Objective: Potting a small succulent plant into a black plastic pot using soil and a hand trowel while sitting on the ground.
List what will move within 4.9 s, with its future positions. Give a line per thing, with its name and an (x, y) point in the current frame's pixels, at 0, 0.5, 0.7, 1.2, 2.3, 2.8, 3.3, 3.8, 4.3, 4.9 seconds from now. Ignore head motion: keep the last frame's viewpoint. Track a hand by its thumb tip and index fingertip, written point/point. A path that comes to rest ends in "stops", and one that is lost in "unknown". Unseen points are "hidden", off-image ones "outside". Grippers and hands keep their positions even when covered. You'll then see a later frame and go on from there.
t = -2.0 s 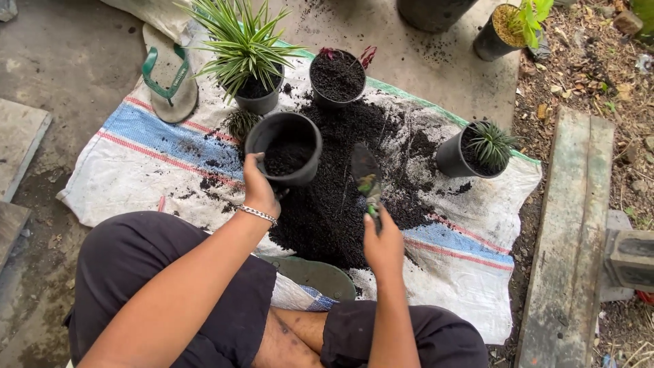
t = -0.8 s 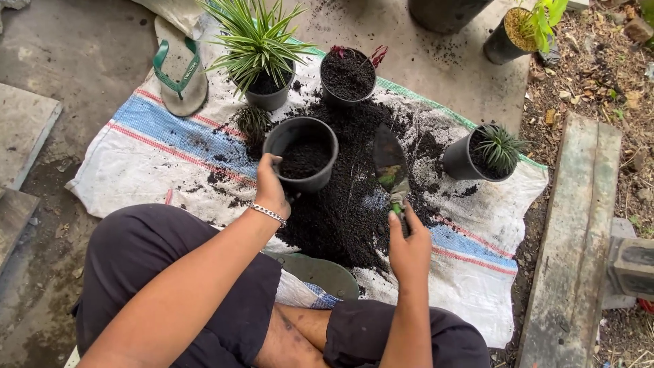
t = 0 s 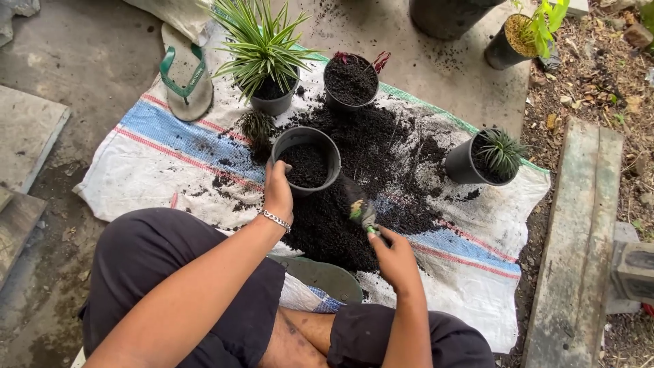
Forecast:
black plastic pot with soil: (306, 162) (321, 170) (304, 151) (292, 158) (313, 162) (301, 165) (318, 167) (295, 159) (306, 160) (331, 168)
green-handled hand trowel: (358, 208) (378, 186) (400, 180) (359, 203) (378, 191) (348, 208) (387, 188) (370, 186) (349, 206) (391, 181)
left hand: (292, 164)/(277, 151) (305, 168)/(294, 150) (284, 155)/(289, 150) (279, 160)/(272, 158) (294, 165)/(294, 146) (287, 165)/(278, 160) (305, 162)/(289, 151) (274, 155)/(280, 161) (290, 159)/(290, 161) (313, 180)/(315, 150)
right hand: (369, 237)/(374, 229) (389, 231)/(396, 211) (404, 222)/(413, 210) (367, 232)/(374, 217) (378, 222)/(389, 210) (361, 236)/(364, 226) (399, 231)/(404, 217) (371, 220)/(381, 205) (364, 235)/(364, 222) (405, 233)/(413, 211)

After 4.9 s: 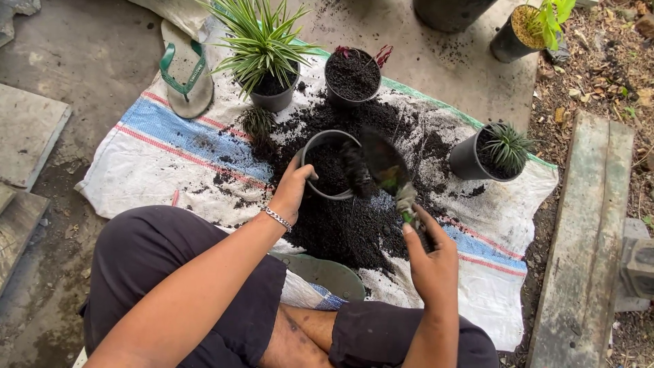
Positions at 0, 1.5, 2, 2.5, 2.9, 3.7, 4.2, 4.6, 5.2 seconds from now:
black plastic pot with soil: (330, 165) (304, 156) (304, 154) (295, 153) (303, 160) (306, 154) (304, 159) (318, 165) (304, 153)
green-handled hand trowel: (391, 178) (380, 192) (402, 172) (350, 201) (363, 199) (362, 183) (349, 209) (388, 182) (373, 189)
left hand: (312, 177)/(315, 147) (290, 166)/(285, 149) (283, 161)/(292, 157) (278, 162)/(278, 160) (289, 164)/(286, 152) (290, 162)/(282, 139) (289, 164)/(289, 159) (304, 169)/(295, 151) (288, 156)/(282, 142)
right hand: (406, 230)/(413, 208) (394, 223)/(394, 213) (399, 212)/(412, 195) (360, 235)/(361, 214) (381, 232)/(381, 222) (362, 215)/(371, 197) (367, 236)/(366, 226) (400, 226)/(405, 212) (375, 225)/(385, 209)

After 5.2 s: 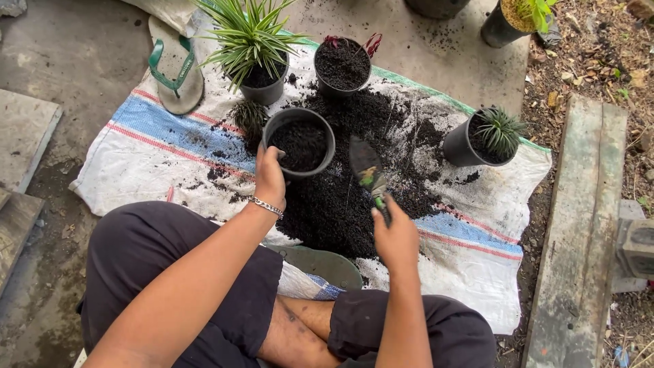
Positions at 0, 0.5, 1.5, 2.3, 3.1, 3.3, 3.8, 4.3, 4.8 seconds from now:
black plastic pot with soil: (298, 143) (292, 147) (302, 149) (299, 153) (293, 145) (300, 152) (290, 147) (313, 156) (279, 141)
green-handled hand trowel: (369, 177) (335, 195) (367, 177) (365, 197) (370, 177) (361, 176) (347, 204) (367, 168) (356, 168)
left hand: (282, 147)/(276, 133) (279, 153)/(271, 147) (284, 153)/(285, 144) (282, 157)/(273, 144) (274, 150)/(275, 151) (287, 153)/(275, 137) (273, 153)/(266, 143) (301, 158)/(294, 141) (265, 143)/(252, 137)
right hand: (372, 212)/(382, 196) (343, 229)/(349, 214) (372, 215)/(381, 197) (380, 228)/(383, 216) (377, 214)/(386, 196) (372, 213)/(376, 191) (369, 234)/(369, 219) (384, 207)/(388, 192) (362, 206)/(368, 185)

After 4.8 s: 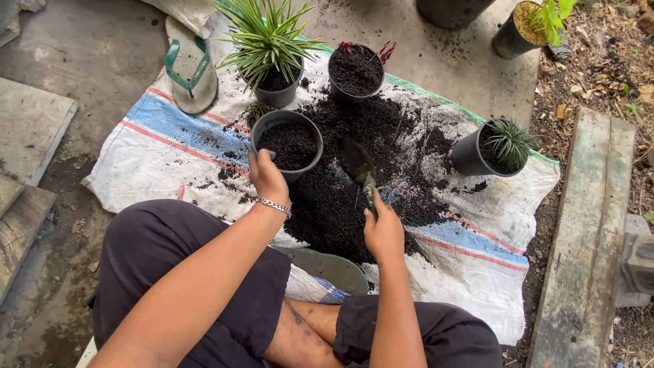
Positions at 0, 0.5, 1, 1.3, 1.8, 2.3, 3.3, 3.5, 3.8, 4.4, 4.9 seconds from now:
black plastic pot with soil: (287, 145) (310, 155) (323, 158) (295, 148) (298, 155) (314, 158) (297, 155) (303, 153) (312, 155) (287, 147) (304, 149)
green-handled hand trowel: (363, 175) (362, 202) (398, 166) (382, 175) (353, 210) (383, 178) (353, 212) (366, 201) (378, 172) (353, 177) (358, 207)
left hand: (274, 147)/(260, 141) (296, 158)/(289, 148) (305, 158)/(302, 144) (277, 154)/(277, 154) (287, 158)/(272, 148) (304, 163)/(284, 147) (285, 161)/(275, 150) (286, 159)/(276, 145) (300, 160)/(287, 141) (276, 150)/(259, 145) (288, 156)/(286, 150)
right hand: (368, 212)/(374, 192) (385, 234)/(382, 219) (408, 216)/(413, 197) (385, 212)/(394, 196) (379, 241)/(373, 225) (405, 223)/(405, 206) (379, 240)/(378, 227) (394, 232)/(394, 221) (390, 220)/(396, 199) (356, 211)/(364, 191) (391, 233)/(388, 224)

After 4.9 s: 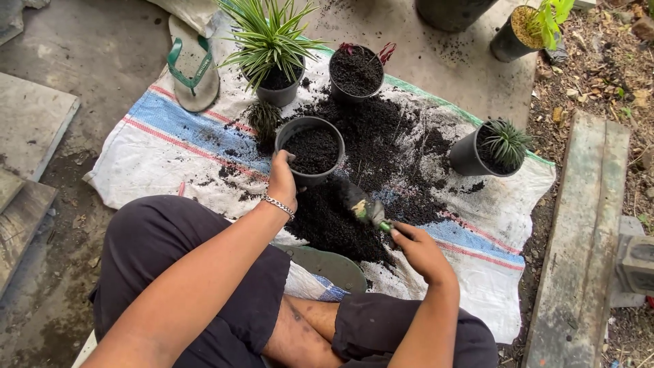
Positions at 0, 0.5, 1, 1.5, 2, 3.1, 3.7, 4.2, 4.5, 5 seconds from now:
black plastic pot with soil: (310, 149) (320, 154) (290, 144) (304, 151) (315, 152) (306, 154) (313, 154) (305, 149) (302, 146) (316, 147)
green-handled hand trowel: (362, 208) (392, 163) (381, 180) (352, 213) (395, 177) (352, 212) (384, 173) (383, 177) (344, 191) (382, 179)
left hand: (293, 155)/(291, 150) (307, 155)/(295, 141) (276, 149)/(275, 152) (290, 156)/(287, 155) (303, 158)/(292, 145) (292, 157)/(280, 147) (301, 158)/(283, 147) (285, 157)/(291, 155) (287, 156)/(273, 146) (302, 153)/(291, 134)
right hand: (394, 234)/(391, 225) (407, 214)/(413, 195) (383, 212)/(392, 197) (373, 246)/(371, 229) (413, 217)/(413, 206) (373, 246)/(370, 228) (401, 219)/(400, 206) (392, 216)/(397, 202) (358, 224)/(359, 207) (401, 219)/(396, 208)

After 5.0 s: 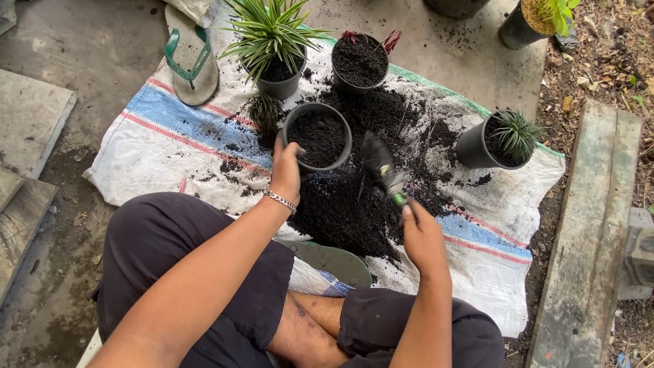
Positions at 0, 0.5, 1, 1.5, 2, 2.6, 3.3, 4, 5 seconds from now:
black plastic pot with soil: (317, 138) (337, 143) (317, 133) (319, 136) (325, 144) (310, 131) (316, 135) (328, 142) (318, 132)
green-handled hand trowel: (385, 171) (425, 144) (385, 164) (342, 200) (407, 152) (411, 184) (354, 196) (389, 157) (364, 189)
left hand: (302, 145)/(291, 124) (316, 151)/(321, 142) (302, 143)/(292, 118) (299, 146)/(288, 125) (310, 154)/(299, 129) (296, 142)/(293, 139) (301, 144)/(290, 128) (310, 151)/(300, 130) (303, 142)/(291, 126)
right hand: (405, 212)/(400, 200) (433, 197)/(436, 184) (382, 202)/(394, 189) (369, 233)/(365, 218) (415, 206)/(421, 192) (408, 220)/(420, 207) (375, 233)/(375, 219) (391, 195)/(393, 196) (372, 216)/(384, 222)

